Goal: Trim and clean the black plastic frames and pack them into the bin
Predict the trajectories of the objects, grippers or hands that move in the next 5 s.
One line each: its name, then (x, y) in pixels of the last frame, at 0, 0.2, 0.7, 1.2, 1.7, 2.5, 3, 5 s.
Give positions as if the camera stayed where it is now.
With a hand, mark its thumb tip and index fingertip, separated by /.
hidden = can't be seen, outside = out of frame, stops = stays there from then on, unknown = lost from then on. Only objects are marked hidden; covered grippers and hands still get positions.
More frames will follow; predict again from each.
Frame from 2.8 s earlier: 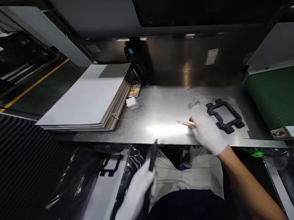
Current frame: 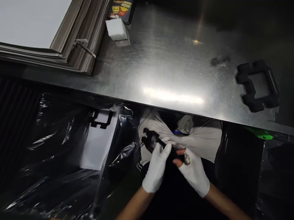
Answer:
black plastic frame: (158, 145) (163, 148) (161, 160) (161, 159) (161, 160) (136, 147) (162, 78) hidden
cream utility knife: (186, 159) (195, 158) (181, 172) (180, 172) (181, 173) (227, 148) (179, 105) (209, 88)
white sponge block: (116, 29) (116, 29) (116, 29) (116, 29) (116, 29) (116, 29) (116, 29) (155, 98)
left hand: (170, 143)/(169, 141) (179, 159)/(174, 149) (176, 170)/(171, 165) (175, 169)/(169, 170) (175, 169)/(168, 173) (128, 146)/(143, 175) (164, 67)/(166, 88) unknown
right hand: (174, 159)/(176, 154) (191, 159)/(186, 164) (180, 171)/(181, 177) (178, 170)/(183, 179) (180, 171)/(183, 180) (225, 148)/(218, 148) (180, 106)/(176, 102) (146, 108)/(136, 97)

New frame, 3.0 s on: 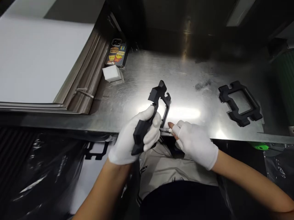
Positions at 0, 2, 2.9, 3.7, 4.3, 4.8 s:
black plastic frame: (153, 117) hidden (163, 196) (164, 183) (162, 184) (162, 182)
cream utility knife: (174, 131) (199, 111) stops
white sponge block: (112, 73) (149, 128) (165, 179) (169, 166) (163, 180) (164, 181)
right hand: (174, 132)/(171, 126) (142, 140)/(132, 131) (172, 181)/(158, 175) (173, 178)/(162, 167) (170, 183)/(155, 176) (169, 195)/(154, 184)

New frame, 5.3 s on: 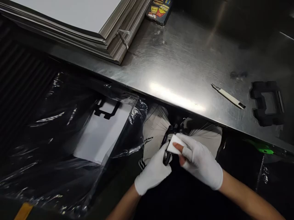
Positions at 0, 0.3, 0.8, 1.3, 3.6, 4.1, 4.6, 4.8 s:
black plastic frame: (168, 149) (166, 142) (163, 145) (162, 149) (123, 113) (123, 113) hidden hidden
black plastic frame: (268, 103) (268, 103) (268, 103) (268, 103) (268, 103) (280, 105) (164, 145) (175, 151)
cream utility knife: (228, 97) (228, 97) (228, 97) (228, 97) (228, 97) (228, 97) (225, 90) (231, 114)
white sponge block: (176, 145) (170, 153) (165, 149) (161, 143) (149, 29) stops
left hand: (173, 165)/(175, 152) (170, 165)/(174, 144) (168, 164)/(172, 153) (162, 165)/(169, 150) unknown
right hand: (178, 157)/(167, 147) (175, 161)/(163, 151) (170, 157)/(156, 146) (164, 155)/(150, 142) (187, 70)/(182, 59) (252, 121)/(254, 120) (225, 94)/(225, 93) (225, 117)/(220, 121)

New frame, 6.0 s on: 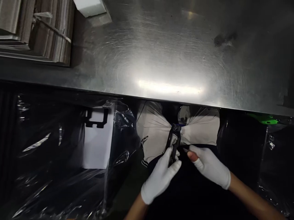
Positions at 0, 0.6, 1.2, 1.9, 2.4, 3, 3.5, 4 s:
black plastic frame: (173, 145) (165, 149) (164, 151) (175, 149) (172, 148) (160, 75) (165, 81) (163, 83)
cream utility knife: (189, 152) (182, 160) (183, 160) (183, 157) (199, 150) (217, 80) (187, 93) (208, 82)
left hand: (178, 159)/(179, 158) (177, 159)/(171, 162) (178, 157)/(172, 164) (187, 166)/(182, 164) (180, 163)/(178, 161) (173, 66)/(176, 87) (205, 64)/(196, 80) (203, 59)/(195, 78)
right hand: (188, 152)/(193, 162) (180, 159)/(182, 163) (181, 158)/(185, 166) (179, 156)/(179, 162) (197, 151)/(199, 160) (218, 89)/(212, 84) (194, 89)/(192, 93) (215, 77)/(212, 83)

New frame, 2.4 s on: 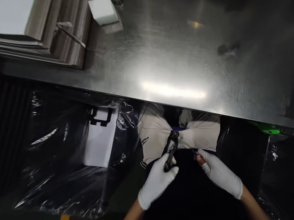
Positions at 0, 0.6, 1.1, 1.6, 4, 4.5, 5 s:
black plastic frame: (171, 151) (161, 81) (165, 88) (164, 88) hidden (261, 141) (261, 141)
black plastic frame: hidden hidden hidden hidden outside outside (266, 66)
cream utility knife: (198, 155) (216, 88) (187, 99) (208, 90) hidden (207, 57) (207, 57)
left hand: (178, 167)/(176, 165) (176, 79)/(177, 95) (206, 75)/(197, 89) (204, 70)/(196, 86) unknown
right hand: (195, 156)/(198, 165) (219, 97)/(213, 91) (196, 95)/(194, 98) (217, 84)/(214, 90) unknown

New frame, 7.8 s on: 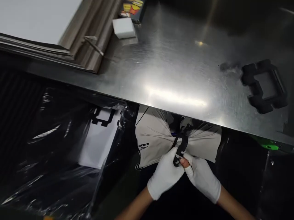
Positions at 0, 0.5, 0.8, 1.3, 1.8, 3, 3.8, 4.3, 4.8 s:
black plastic frame: (181, 145) (182, 142) (182, 143) (182, 142) (177, 137) (163, 155) (144, 153) (161, 82) (168, 76)
cream utility knife: (183, 159) (182, 157) (182, 158) (211, 152) (205, 139) (183, 170) (215, 153) (179, 107) (182, 97)
left hand: (181, 164)/(184, 158) (184, 159)/(184, 157) (184, 160)/(183, 160) (179, 162)/(186, 155) (169, 150)/(168, 159) (180, 166)/(169, 167) (143, 151)/(146, 182) (165, 70)/(159, 101) (163, 73)/(165, 103)
right hand: (182, 161)/(181, 167) (182, 155)/(177, 157) (183, 155)/(178, 162) (197, 152)/(201, 156) (194, 140)/(193, 137) (181, 168)/(184, 177) (214, 151)/(208, 154) (174, 107)/(172, 107) (180, 100)/(177, 103)

